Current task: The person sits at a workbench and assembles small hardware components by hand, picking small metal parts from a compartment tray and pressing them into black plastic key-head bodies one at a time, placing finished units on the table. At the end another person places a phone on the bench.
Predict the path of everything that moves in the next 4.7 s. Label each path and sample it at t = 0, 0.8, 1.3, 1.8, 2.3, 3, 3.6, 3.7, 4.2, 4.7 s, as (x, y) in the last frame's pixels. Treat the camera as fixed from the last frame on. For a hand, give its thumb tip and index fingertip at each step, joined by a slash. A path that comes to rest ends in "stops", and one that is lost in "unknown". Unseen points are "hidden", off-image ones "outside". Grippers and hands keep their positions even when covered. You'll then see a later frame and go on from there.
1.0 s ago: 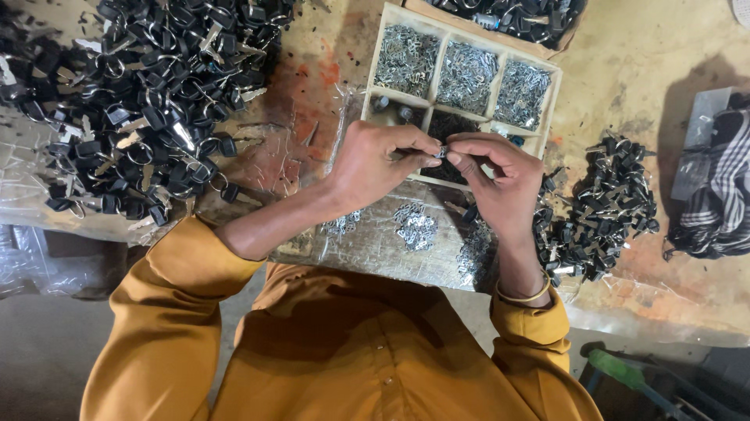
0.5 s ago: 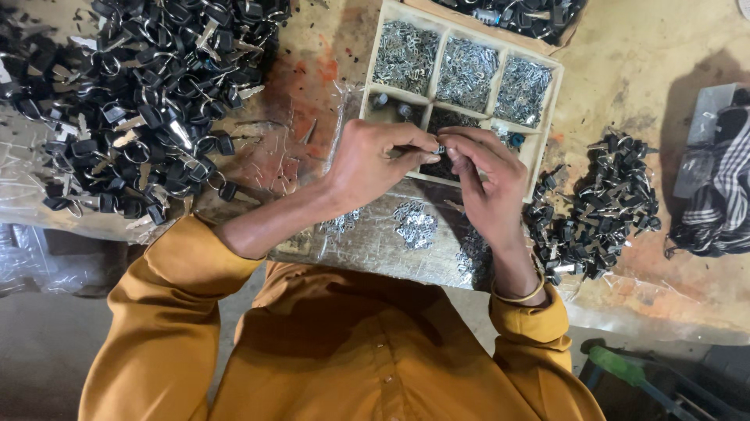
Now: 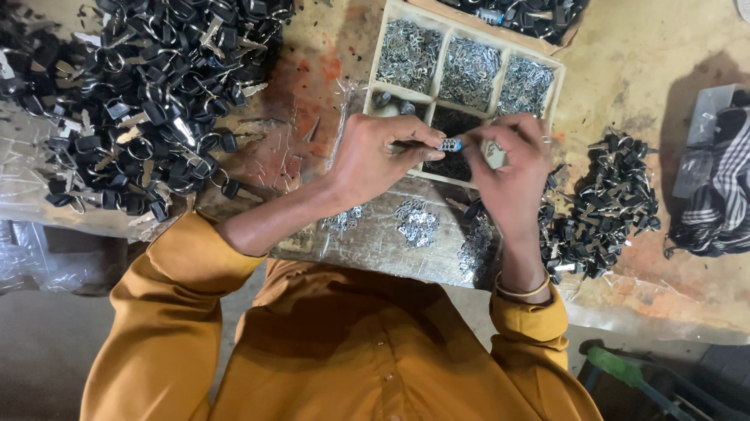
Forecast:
small metal lock cylinder with blue tip: (450, 145) (451, 147) (448, 149) (447, 152) (399, 240) (397, 291) (399, 287) (400, 287) (396, 285) (387, 279)
left hand: (437, 152)/(437, 137) (437, 154)/(439, 141) (426, 154)/(437, 146) (436, 158)/(438, 143) (386, 248)/(386, 235) (387, 300)/(388, 286) (390, 297)/(389, 282) (390, 299)/(390, 284) (385, 298)/(385, 281) (377, 291)/(375, 275)
right hand: (463, 145)/(471, 136) (461, 143)/(464, 135) (470, 143)/(464, 118) (467, 229)/(473, 215) (434, 297)/(448, 278) (439, 298)/(447, 293) (413, 295)/(425, 288) (409, 297)/(425, 287) (425, 303)/(450, 283) (425, 297)/(430, 289)

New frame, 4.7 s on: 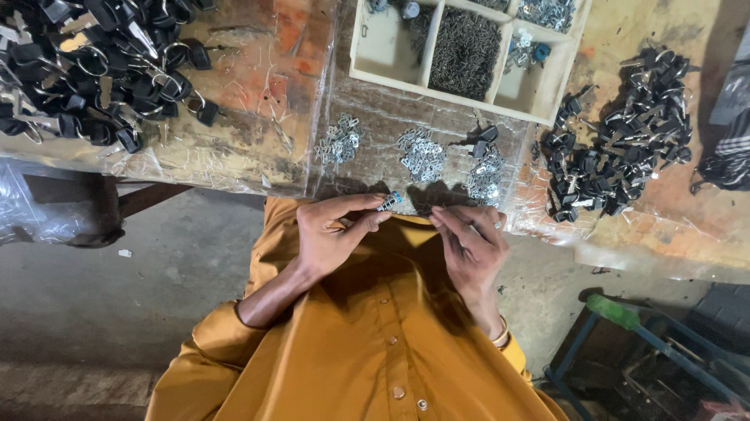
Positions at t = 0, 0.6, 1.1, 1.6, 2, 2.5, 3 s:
small metal lock cylinder with blue tip: (390, 201) (389, 200) (386, 202) (328, 193) (387, 204) (393, 203) (395, 205)
left hand: (380, 214)/(378, 197) (380, 213)/(378, 196) (375, 216)/(374, 202) (320, 210)/(313, 195) (376, 217)/(376, 202) (383, 216)/(382, 199) (383, 218)/(382, 204)
right hand: (432, 219)/(438, 209) (410, 208)/(416, 200) (396, 214)/(399, 207) (354, 210)/(354, 204) (422, 206)/(431, 204) (415, 208)/(415, 201) (401, 216)/(408, 209)

